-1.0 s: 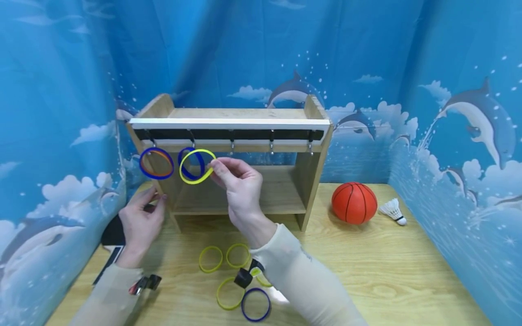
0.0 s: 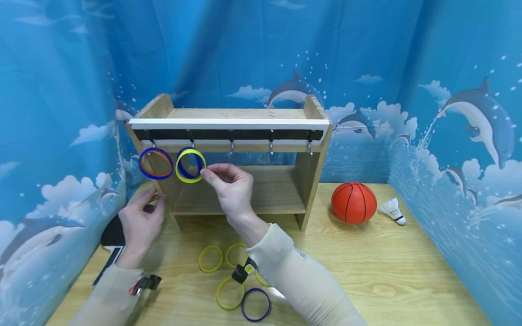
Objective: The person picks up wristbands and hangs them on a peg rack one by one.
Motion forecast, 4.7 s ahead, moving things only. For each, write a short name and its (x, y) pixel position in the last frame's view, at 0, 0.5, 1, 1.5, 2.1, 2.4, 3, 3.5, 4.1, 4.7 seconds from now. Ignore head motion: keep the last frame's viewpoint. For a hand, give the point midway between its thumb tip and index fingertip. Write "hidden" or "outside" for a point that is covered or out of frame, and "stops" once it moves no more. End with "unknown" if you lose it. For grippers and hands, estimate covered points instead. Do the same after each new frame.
right hand: (204, 171) (206, 172) (224, 178) (271, 231) (281, 242) (280, 241) (280, 247) (281, 249) (282, 246) (283, 240)

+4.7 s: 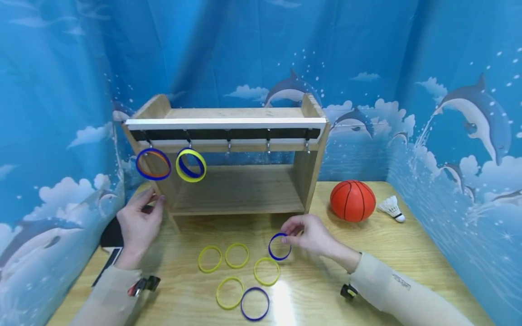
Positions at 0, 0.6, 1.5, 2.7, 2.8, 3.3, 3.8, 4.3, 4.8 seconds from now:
blue wristband: (280, 246) (272, 242) (263, 218) (235, 168) (234, 165) (231, 161) stops
right hand: (282, 239) (278, 235) (272, 210) (250, 163) (250, 161) (246, 160) (244, 166) (244, 169) (253, 195)

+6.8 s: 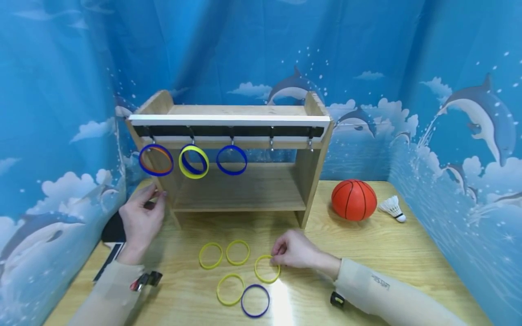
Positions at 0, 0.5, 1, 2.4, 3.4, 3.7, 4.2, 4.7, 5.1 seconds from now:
yellow wristband: (268, 269) (267, 270) (268, 268) (267, 256) (261, 227) (260, 218) (252, 197) (240, 168) (231, 159)
right hand: (272, 261) (273, 261) (274, 259) (274, 249) (274, 221) (276, 213) (268, 195) (258, 173) (250, 163)

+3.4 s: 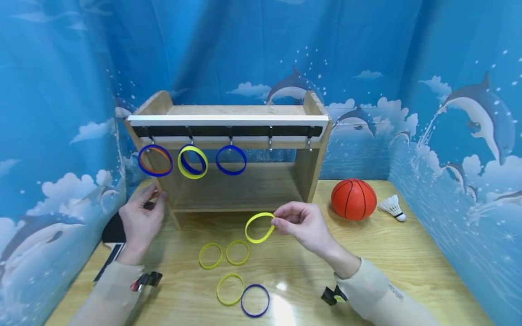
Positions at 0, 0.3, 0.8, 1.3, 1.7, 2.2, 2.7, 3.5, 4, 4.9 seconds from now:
yellow wristband: (260, 227) (259, 218) (251, 197) (239, 168) (231, 159) stops
right hand: (274, 221) (275, 213) (267, 195) (257, 173) (249, 163) (249, 164) (252, 170) (255, 252) (260, 284) (255, 289)

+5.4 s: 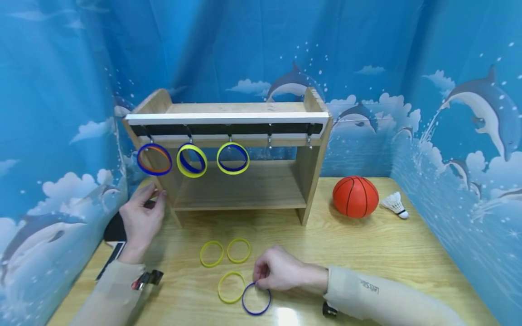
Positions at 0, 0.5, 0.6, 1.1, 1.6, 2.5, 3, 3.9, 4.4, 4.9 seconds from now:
blue wristband: (257, 298) (258, 297) (259, 297) (262, 292) (261, 274) (260, 234) (264, 209) (271, 158) stops
right hand: (257, 286) (260, 286) (260, 287) (263, 281) (264, 264) (267, 224) (275, 200) (286, 155) (285, 156) (279, 164)

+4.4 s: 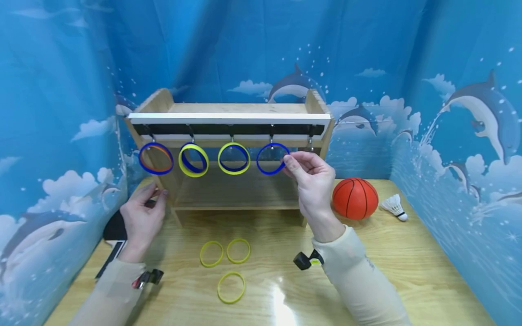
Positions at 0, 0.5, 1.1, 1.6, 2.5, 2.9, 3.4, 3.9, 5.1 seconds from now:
yellow wristband: (238, 251) (238, 251) (238, 251) (238, 251) (239, 253) (238, 256) (242, 260) (248, 253) (264, 211)
right hand: (287, 157) (281, 165) (264, 199) (244, 247) (243, 254) (242, 255) (242, 250) (249, 242) (276, 206)

